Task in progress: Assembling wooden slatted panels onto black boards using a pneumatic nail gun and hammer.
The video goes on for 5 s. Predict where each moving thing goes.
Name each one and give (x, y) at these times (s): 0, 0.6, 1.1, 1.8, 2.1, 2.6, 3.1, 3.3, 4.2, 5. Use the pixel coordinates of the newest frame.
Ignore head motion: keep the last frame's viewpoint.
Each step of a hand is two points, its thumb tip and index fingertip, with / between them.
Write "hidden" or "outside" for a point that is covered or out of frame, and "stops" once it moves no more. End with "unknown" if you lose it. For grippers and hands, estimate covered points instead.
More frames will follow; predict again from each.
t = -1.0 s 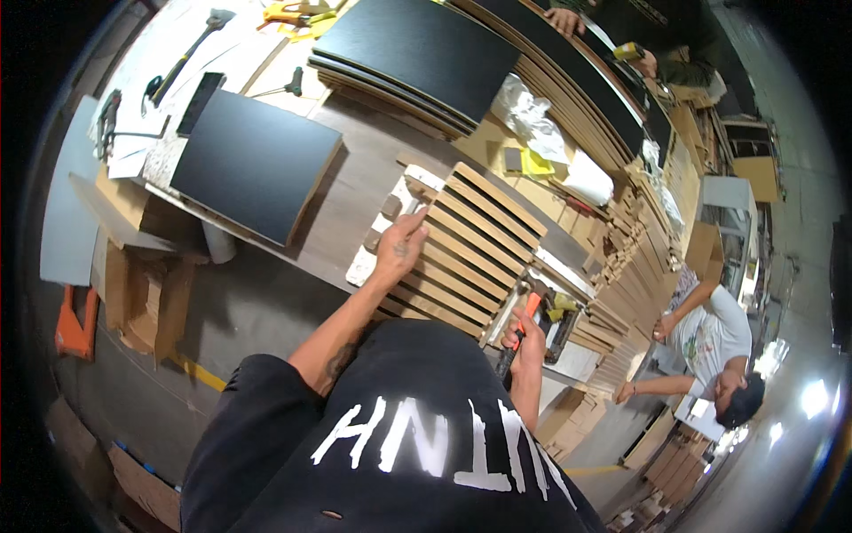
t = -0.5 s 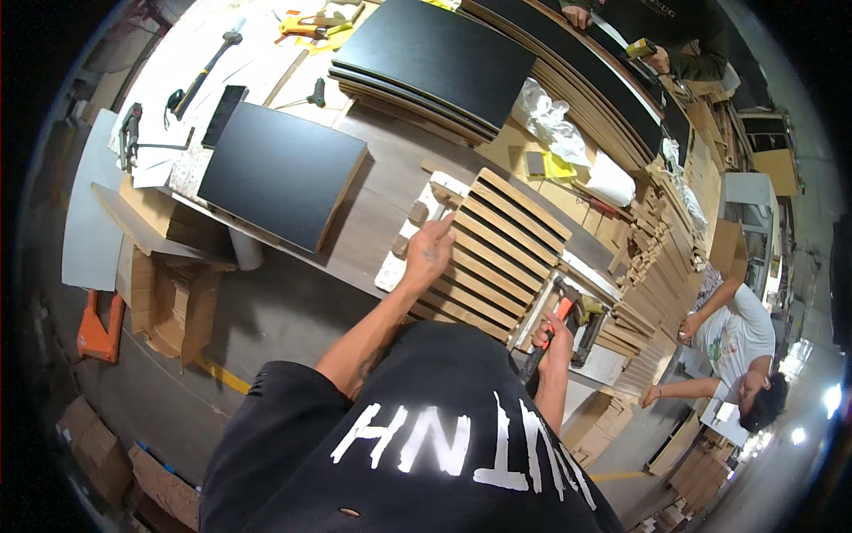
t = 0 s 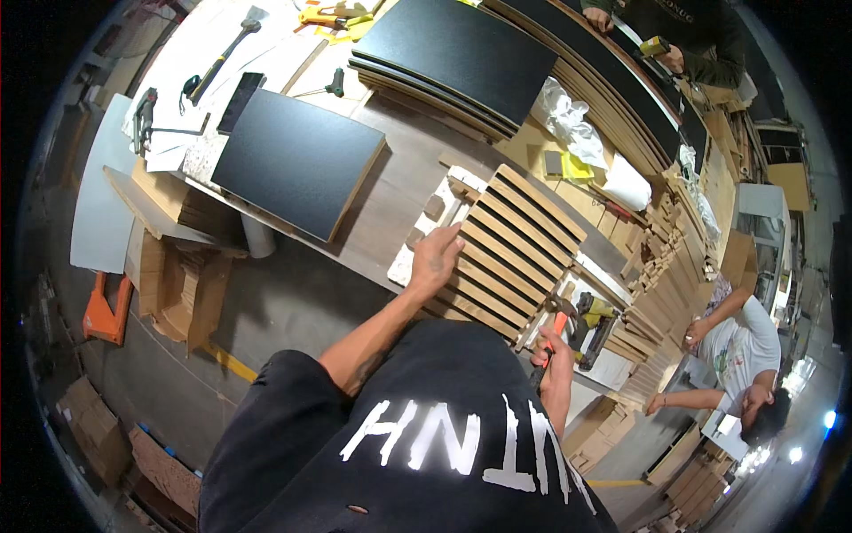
claw hammer with orange and black handle: (555, 330) (561, 328) (564, 347) (537, 372) (524, 376) (521, 378) (524, 374) (532, 385) (533, 382) (553, 352)
left hand: (460, 242)/(458, 228) (461, 242)/(459, 226) (414, 255)/(426, 234) (390, 309)/(402, 279) (396, 315)/(407, 290) (405, 312)/(408, 300) (401, 315)/(407, 289) (398, 310)/(400, 282) (391, 311)/(397, 283) (390, 325)/(399, 302)
right hand: (556, 330)/(548, 330) (552, 325)/(551, 328) (566, 344)/(552, 341) (544, 370)/(527, 367) (531, 379)/(515, 378) (527, 380)/(512, 377) (529, 376)/(514, 374) (537, 383)/(521, 381) (536, 378)/(521, 377) (545, 363)/(549, 357)

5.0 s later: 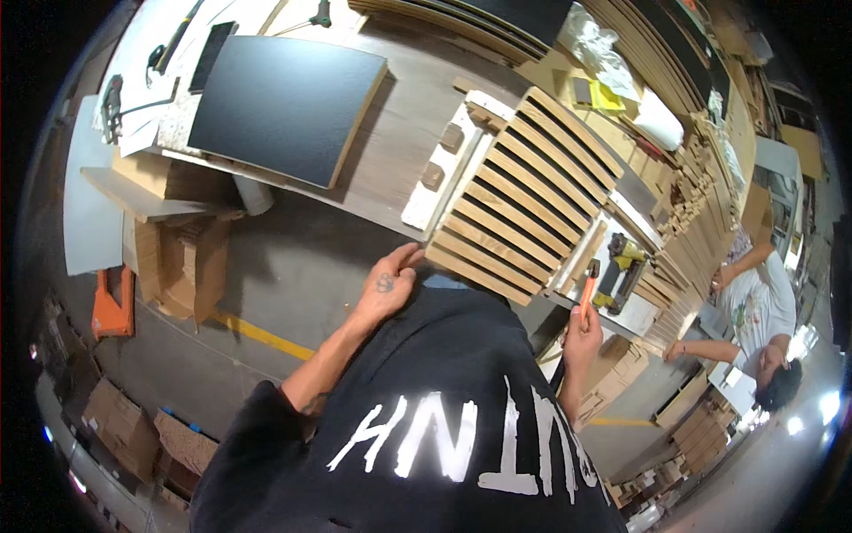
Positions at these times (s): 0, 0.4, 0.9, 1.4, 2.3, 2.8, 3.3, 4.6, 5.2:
wooden slatted panel on black board: (526, 197) (526, 196) (527, 199) (517, 199) (533, 224) (536, 229) (533, 247) (400, 212) (284, 100)
claw hammer with orange and black handle: (586, 297) (620, 256) (625, 176) stops
left hand: (408, 274)/(416, 247) (421, 270)/(419, 251) (465, 283)/(477, 275) (467, 278)/(466, 261) (395, 228)/(412, 229) (400, 243)/(415, 251) (403, 264)/(410, 271) (272, 210)/(276, 206) (225, 93)/(219, 93)
right hand: (577, 309)/(580, 303) (611, 262)/(620, 259) (625, 179)/(625, 173) (584, 138)/(577, 125) (641, 197)/(625, 195) (641, 189)/(636, 208) (633, 199)/(625, 218) (501, 213)/(491, 186) (364, 128)/(364, 130)

